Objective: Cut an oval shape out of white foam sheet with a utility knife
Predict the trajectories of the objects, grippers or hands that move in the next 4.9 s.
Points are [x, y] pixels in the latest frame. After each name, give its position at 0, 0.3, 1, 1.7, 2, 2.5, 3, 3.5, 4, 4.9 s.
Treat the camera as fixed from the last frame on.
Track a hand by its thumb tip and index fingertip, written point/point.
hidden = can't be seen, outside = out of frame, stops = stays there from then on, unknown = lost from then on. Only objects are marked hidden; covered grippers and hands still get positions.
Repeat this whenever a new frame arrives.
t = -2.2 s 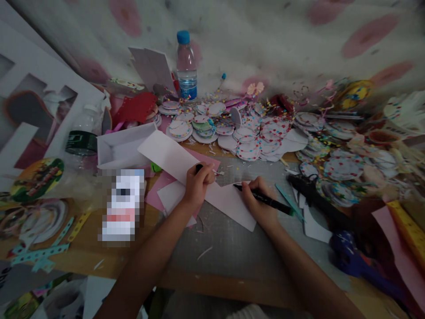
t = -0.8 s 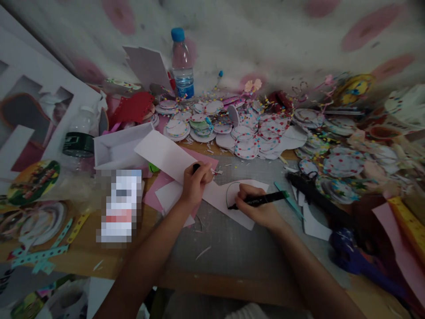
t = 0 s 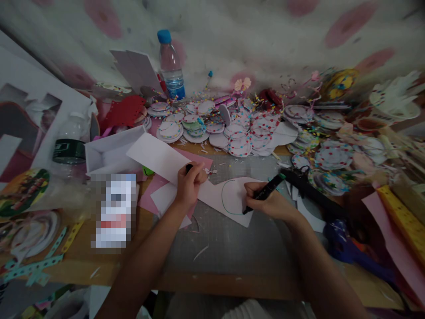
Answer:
black marker with green end: [264, 192] [269, 190] [271, 188] [273, 180] [268, 173] [264, 166] [259, 161] [253, 158] [246, 157] [278, 175]
right hand: [247, 201]/[259, 200] [252, 197]/[264, 197] [256, 191]/[265, 194] [256, 187]/[265, 189] [254, 182]/[263, 183] [252, 176]/[259, 176] [249, 171]/[254, 170] [243, 167]/[247, 167] [238, 166]/[243, 166] [255, 165]/[262, 174]

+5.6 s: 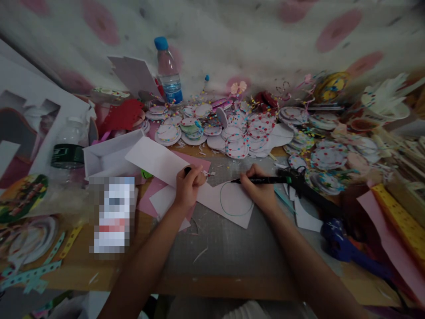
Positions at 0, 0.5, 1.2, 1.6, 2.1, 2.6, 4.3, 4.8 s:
black marker with green end: [262, 181] [261, 180] [271, 178] [276, 178] [343, 210] [349, 296] hidden hidden
black marker cap: [187, 171] [187, 171] [186, 170] [186, 171] [215, 185] [247, 257] hidden hidden
left hand: [204, 166]/[190, 182] [204, 166]/[190, 182] [203, 166]/[190, 182] [203, 166]/[190, 181] [229, 191]/[221, 199] [293, 314]/[264, 280] outside outside
right hand: [241, 173]/[251, 181] [244, 172]/[254, 181] [254, 175]/[263, 180] [257, 176]/[266, 181] [338, 199]/[313, 195] [333, 287]/[311, 295] unknown

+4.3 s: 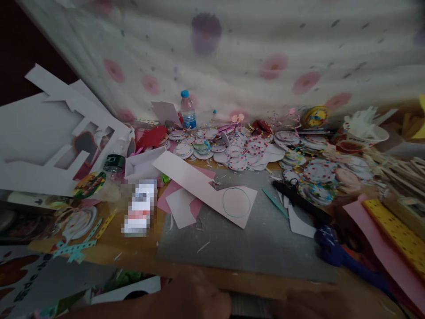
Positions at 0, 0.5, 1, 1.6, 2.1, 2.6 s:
white foam sheet: [203, 186] [203, 186] [203, 186] [202, 186] [168, 157] [172, 159]
black marker with green end: hidden hidden [255, 265] [269, 186] stops
black marker cap: hidden hidden [219, 259] [255, 173] stops
black utility knife: [301, 201] [301, 201] [301, 201] [297, 199] [297, 198] [276, 224]
left hand: outside outside [235, 268]/[228, 262] [201, 190]/[198, 191] [178, 190]/[174, 186] [191, 178]/[190, 164]

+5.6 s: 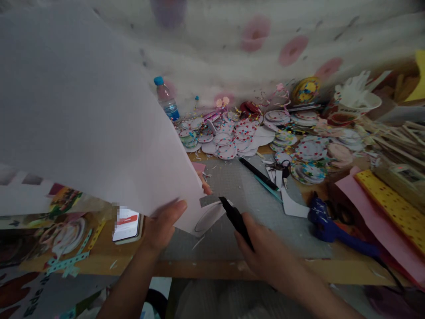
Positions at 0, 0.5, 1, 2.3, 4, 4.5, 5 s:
white foam sheet: hidden [140, 146] [140, 152] [125, 192] [221, 225] [226, 221] [242, 217]
black utility knife: [242, 228] [243, 232] [256, 244] [336, 242] [335, 217] [260, 253] [253, 257]
right hand: [239, 232]/[237, 232] [240, 235]/[237, 231] [236, 231]/[241, 230] [316, 243]/[306, 236] [329, 196]/[324, 206] [257, 264]/[252, 251] [248, 264]/[245, 247]

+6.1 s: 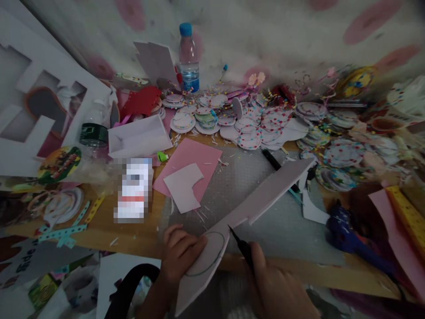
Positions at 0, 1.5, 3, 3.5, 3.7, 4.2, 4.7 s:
white foam sheet: [247, 211] hidden [241, 208] [242, 200] [247, 208] [266, 220] [269, 220]
black utility knife: [248, 254] [241, 248] hidden [267, 246] [274, 249] [283, 256] [284, 262]
right hand: [256, 269]/[244, 257] [255, 266]/[240, 242] unknown

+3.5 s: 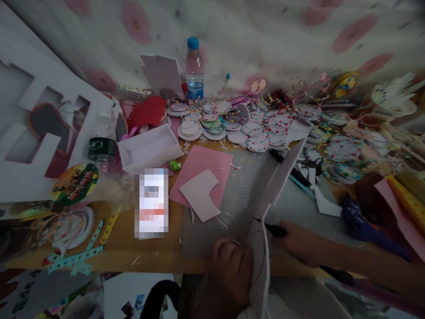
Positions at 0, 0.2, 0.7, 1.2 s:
white foam sheet: [267, 201] [275, 208] [302, 218] [301, 218]
black utility knife: [296, 244] [306, 246] [319, 252] [320, 258]
left hand: [250, 266]/[254, 246] [249, 267]/[255, 254] [269, 266]/[273, 262] [268, 258]/[262, 259]
right hand: [274, 239]/[280, 244] [282, 243]/[293, 249] [282, 249]/[304, 256] [286, 252]/[304, 257]

